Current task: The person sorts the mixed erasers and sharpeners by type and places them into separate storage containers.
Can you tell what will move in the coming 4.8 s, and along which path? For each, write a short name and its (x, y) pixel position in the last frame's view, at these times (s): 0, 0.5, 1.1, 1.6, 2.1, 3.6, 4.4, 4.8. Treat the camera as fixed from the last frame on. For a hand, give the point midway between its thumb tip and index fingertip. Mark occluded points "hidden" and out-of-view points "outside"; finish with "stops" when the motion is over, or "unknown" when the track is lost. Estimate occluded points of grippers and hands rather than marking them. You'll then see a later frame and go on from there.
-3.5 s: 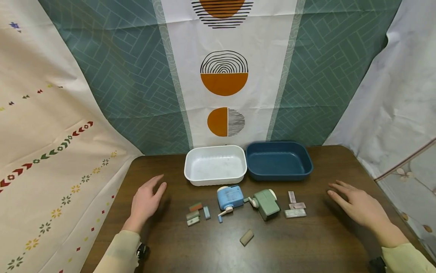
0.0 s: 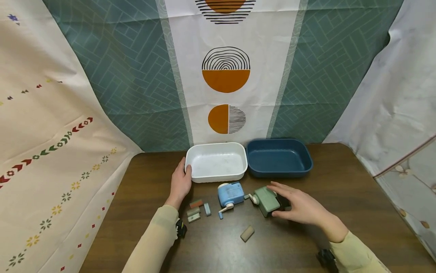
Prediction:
green hand-crank pencil sharpener: (267, 201) (267, 201) (267, 202) (266, 201) (267, 201) (268, 192) (254, 181) (245, 173)
right hand: (267, 201) (262, 201) (261, 202) (260, 203) (261, 202) (260, 194) (246, 182) (238, 174)

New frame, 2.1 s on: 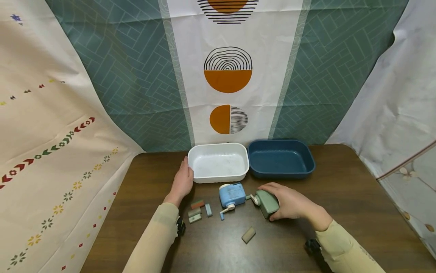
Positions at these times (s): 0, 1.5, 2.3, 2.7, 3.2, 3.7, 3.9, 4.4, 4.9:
green hand-crank pencil sharpener: (268, 202) (270, 194) (255, 182) (247, 174) (238, 170) (230, 166) (227, 164) (225, 159) (217, 160)
right hand: (262, 203) (262, 195) (248, 183) (239, 175) (232, 172) (223, 166) (221, 166) (218, 160) (212, 162)

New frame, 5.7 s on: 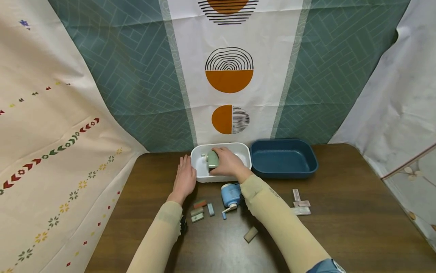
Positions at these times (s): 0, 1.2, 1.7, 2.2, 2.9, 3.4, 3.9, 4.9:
green hand-crank pencil sharpener: (213, 159) (209, 162) (205, 162) stops
right hand: (208, 161) (205, 163) (201, 164) (202, 164) (200, 159) (208, 154) (211, 158) (233, 179)

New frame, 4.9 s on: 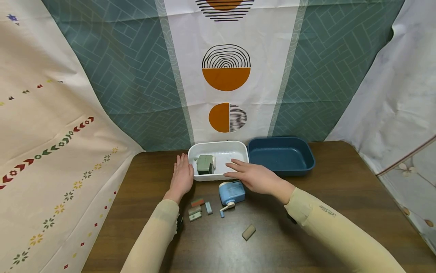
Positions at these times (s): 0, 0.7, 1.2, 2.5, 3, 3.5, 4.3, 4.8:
blue hand-crank pencil sharpener: (232, 193) (232, 193) (232, 193) (232, 197) (231, 195) (232, 190) (236, 170) (232, 166)
right hand: (231, 177) (233, 189) (225, 192) (230, 189) (229, 188) (229, 186) (234, 169) (230, 165)

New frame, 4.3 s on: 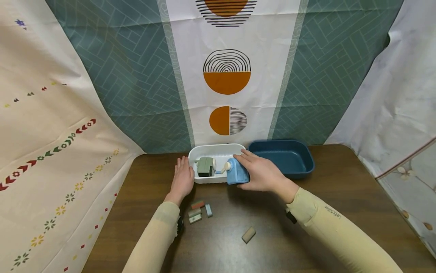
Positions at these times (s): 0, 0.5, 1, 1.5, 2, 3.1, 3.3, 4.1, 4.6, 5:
blue hand-crank pencil sharpener: (237, 171) (236, 168) (231, 154) (235, 160) (232, 163) (227, 166) stops
right hand: (234, 171) (230, 167) (228, 155) (233, 159) (231, 161) (224, 165) (223, 164) (227, 156) (234, 157) (237, 158)

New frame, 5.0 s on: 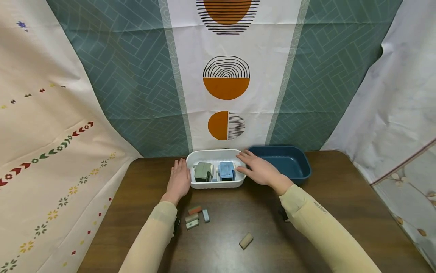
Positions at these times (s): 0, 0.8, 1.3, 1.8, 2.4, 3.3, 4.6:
right hand: (235, 163) (256, 166) (293, 159) (307, 161) (305, 161) stops

